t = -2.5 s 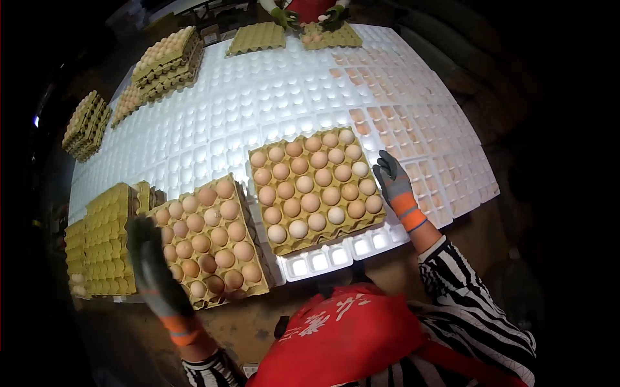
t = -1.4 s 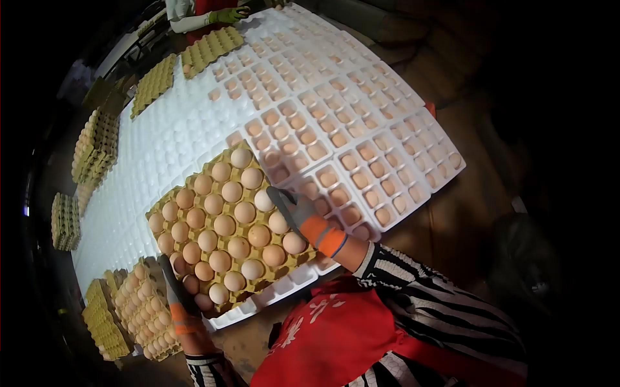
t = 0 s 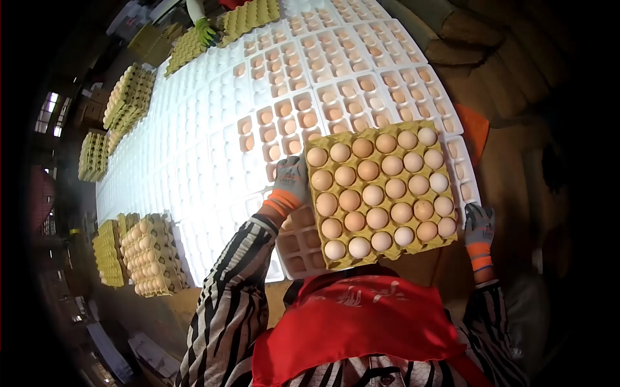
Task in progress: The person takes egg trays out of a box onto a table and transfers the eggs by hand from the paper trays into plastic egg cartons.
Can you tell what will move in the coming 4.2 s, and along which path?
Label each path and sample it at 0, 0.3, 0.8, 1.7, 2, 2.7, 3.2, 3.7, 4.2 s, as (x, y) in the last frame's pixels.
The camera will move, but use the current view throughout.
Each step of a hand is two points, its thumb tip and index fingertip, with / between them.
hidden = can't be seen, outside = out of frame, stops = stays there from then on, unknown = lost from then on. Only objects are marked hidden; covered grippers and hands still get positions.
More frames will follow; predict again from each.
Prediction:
handful of eggs: hidden hidden (330, 229) (293, 227) (322, 197) (198, 203) stops
handful of eggs: hidden hidden hidden (380, 215) (362, 188) (228, 198) (234, 187) stops
handful of eggs: hidden hidden hidden hidden hidden hidden hidden (379, 226) (431, 225)
left hand: (307, 177)/(307, 156) (308, 174)/(308, 150) (333, 265)/(339, 245) (287, 227)/(290, 199) (318, 213)/(316, 197) (201, 209)/(193, 198) (181, 202)/(177, 191) (269, 236)/(265, 215) (379, 236)/(383, 212)
right hand: (469, 218)/(468, 208) (465, 215)/(466, 207) (369, 266)/(357, 244) (373, 226)/(369, 202) (358, 219)/(349, 191) (213, 210)/(212, 194) (228, 175)/(223, 164) (373, 239)/(369, 218) (416, 241)/(421, 220)

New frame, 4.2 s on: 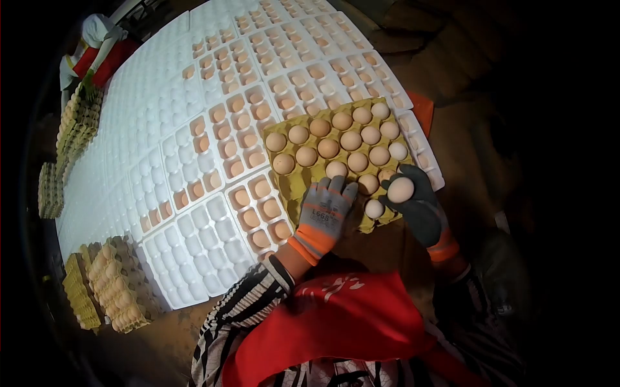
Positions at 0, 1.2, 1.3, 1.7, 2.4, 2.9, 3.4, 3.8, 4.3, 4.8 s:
handful of eggs: (336, 174) (298, 151) (274, 166) (164, 238) stops
handful of eggs: (400, 190) (360, 144) (356, 159) (188, 222) (202, 218) stops
handful of eggs: hidden hidden hidden hidden hidden (372, 201) (374, 179) (359, 155) (320, 156) (169, 260)
handful of eggs: hidden hidden hidden hidden hidden (400, 201) (417, 195) (429, 159) (427, 163) (196, 244)
left hand: (351, 209)/(351, 184) (302, 167)/(299, 149) (273, 188)/(259, 161) (172, 245)/(160, 234) (147, 246)/(144, 236) (375, 226)/(381, 205) (377, 196)/(379, 175) (354, 164)/(363, 144) (317, 172)/(305, 151) (174, 264)/(163, 253)
right hand: (391, 204)/(392, 183) (345, 153)/(342, 134) (337, 172)/(335, 150) (185, 239)/(178, 223) (218, 234)/(206, 212) (405, 213)/(404, 194) (423, 202)/(423, 179) (424, 183)/(421, 158) (419, 177)/(417, 159) (197, 255)/(191, 239)

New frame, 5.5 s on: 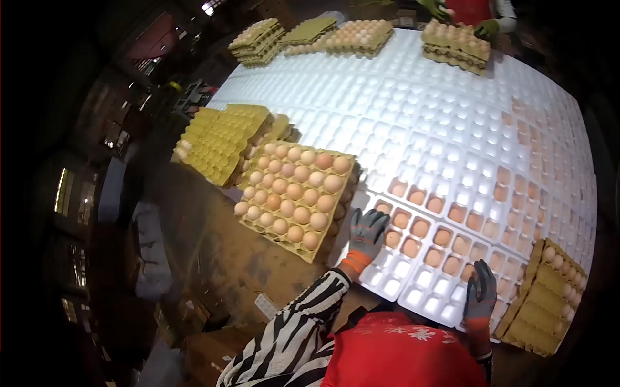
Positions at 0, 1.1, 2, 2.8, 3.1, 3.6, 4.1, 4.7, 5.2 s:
handful of eggs: hidden (569, 289) (580, 269) (386, 259) stops
handful of eggs: hidden (573, 298) (577, 333) (443, 285) stops
handful of eggs: hidden hidden hidden hidden hidden (554, 256) (566, 263) (510, 247) (389, 284)
handful of eggs: hidden hidden hidden hidden hidden (587, 284) (582, 286) (574, 268) (424, 296)
left hand: (383, 229)/(387, 216) (571, 301)/(578, 289) (580, 287)/(582, 277) (383, 269)/(395, 254) (370, 242)/(376, 231) (547, 270)/(564, 255) (572, 268)/(576, 258) (519, 247)/(513, 237) (392, 291)/(394, 275)
right hand: (466, 277)/(472, 260) (576, 310)/(583, 295) (579, 334)/(581, 322) (445, 290)/(451, 273) (455, 293)/(457, 277) (584, 295)/(591, 276) (578, 286)/(585, 269) (570, 272)/(577, 257) (418, 307)/(423, 291)

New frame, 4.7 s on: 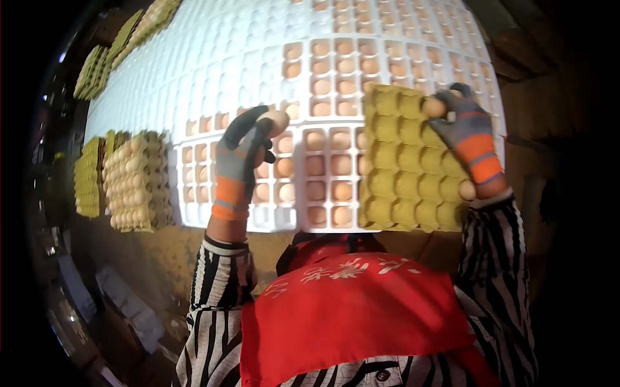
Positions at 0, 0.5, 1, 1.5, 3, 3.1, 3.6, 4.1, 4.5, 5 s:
yellow paper egg tray: (417, 160) (417, 160) (417, 160) (417, 160) (69, 194) (71, 185) (89, 175) stops
handful of eggs: (273, 123) (216, 216) stops
handful of eggs: (441, 105) (254, 212) (261, 217) hidden (266, 217) stops
brown egg: (468, 190) (468, 190) (468, 190) (468, 190) (263, 174) (236, 191) (192, 257) (234, 213) (224, 151) hidden
left hand: (260, 120)/(265, 111) (212, 222)/(203, 207) (203, 210)/(200, 197) (251, 196)/(253, 177) (78, 229)/(82, 220) (79, 216)/(84, 214) (95, 195)/(98, 196) (193, 267)/(194, 263) (260, 305)/(265, 304) (177, 267)/(172, 261)
right hand: (437, 114)/(439, 90) (236, 227)/(233, 210) (262, 215)/(254, 198) (486, 204)/(503, 193) (270, 182)/(262, 173) (240, 203)/(238, 186) (192, 265)/(194, 249) (236, 220)/(239, 213) (241, 178)/(242, 171) (208, 248)/(207, 241)

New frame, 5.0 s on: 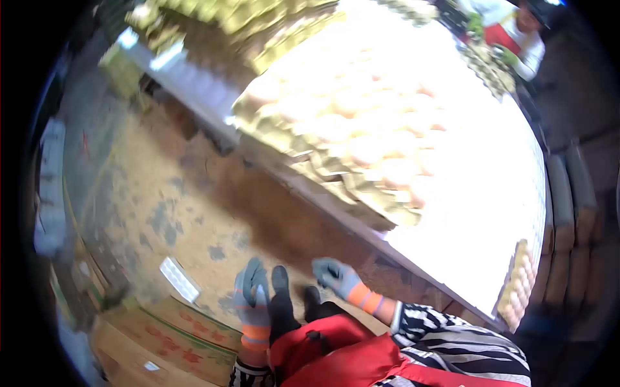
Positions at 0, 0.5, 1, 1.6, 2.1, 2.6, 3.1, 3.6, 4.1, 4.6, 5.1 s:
handful of eggs: hidden (383, 172) (403, 149) (408, 124) (494, 155) (463, 159) (443, 149) stops
handful of eggs: hidden (404, 195) (434, 204) (418, 158) (482, 201) (485, 196) stops
left hand: (260, 279)/(255, 263) (391, 197)/(426, 171) (418, 156)/(439, 130) (411, 123)/(427, 107) (514, 159)/(514, 142) (465, 142)/(465, 129) (462, 130)/(463, 121) (434, 84)/(440, 70) (429, 107)/(442, 88) (455, 123)/(468, 107) (427, 100)/(440, 80)
right hand: (319, 277)/(315, 265) (438, 221)/(457, 175) (452, 183)/(462, 159) (436, 163)/(447, 137) (499, 190)/(498, 187) (514, 185)/(508, 178) (526, 215)/(525, 207) (501, 178)/(503, 166) (496, 203)/(499, 199) (496, 201)/(497, 195) (462, 130)/(464, 107)

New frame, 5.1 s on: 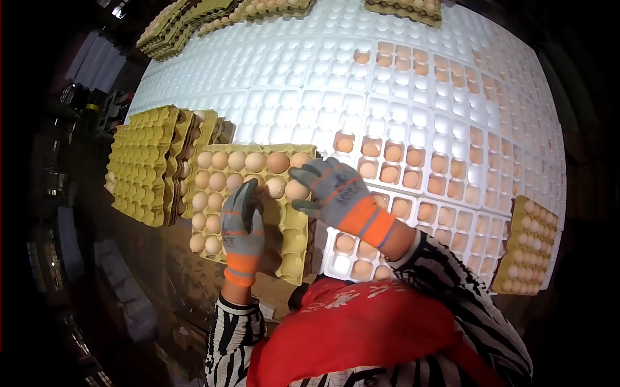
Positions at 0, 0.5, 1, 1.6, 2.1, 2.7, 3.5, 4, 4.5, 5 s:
light brown egg: (296, 190) (472, 170) (489, 190) (480, 207) (481, 206) (468, 170) (450, 171) stops
stained brown egg: hidden hidden (450, 161) (456, 168) (454, 169) (442, 164) (270, 238) (257, 237) stops
pale speckled egg: (275, 188) (275, 188) (275, 188) (275, 188) (275, 188) (275, 188) (275, 188) (273, 188) (251, 199) (258, 210)
left hand: (253, 210)/(253, 184) (349, 211)/(356, 185) (451, 178)/(455, 164) (458, 176)/(457, 167) (458, 175)/(457, 167) (441, 172)/(445, 165) (273, 253)/(266, 245) (237, 220)/(229, 193) (252, 219)/(253, 186) (251, 227)/(258, 197)
right hand: (299, 202)/(295, 175) (470, 172)/(479, 162) (496, 196)/(496, 188) (489, 211)/(488, 202) (486, 212)/(487, 202) (466, 176)/(473, 163) (391, 200)/(390, 183) (272, 202)/(278, 180) (249, 211)/(255, 185) (266, 202)/(265, 184)

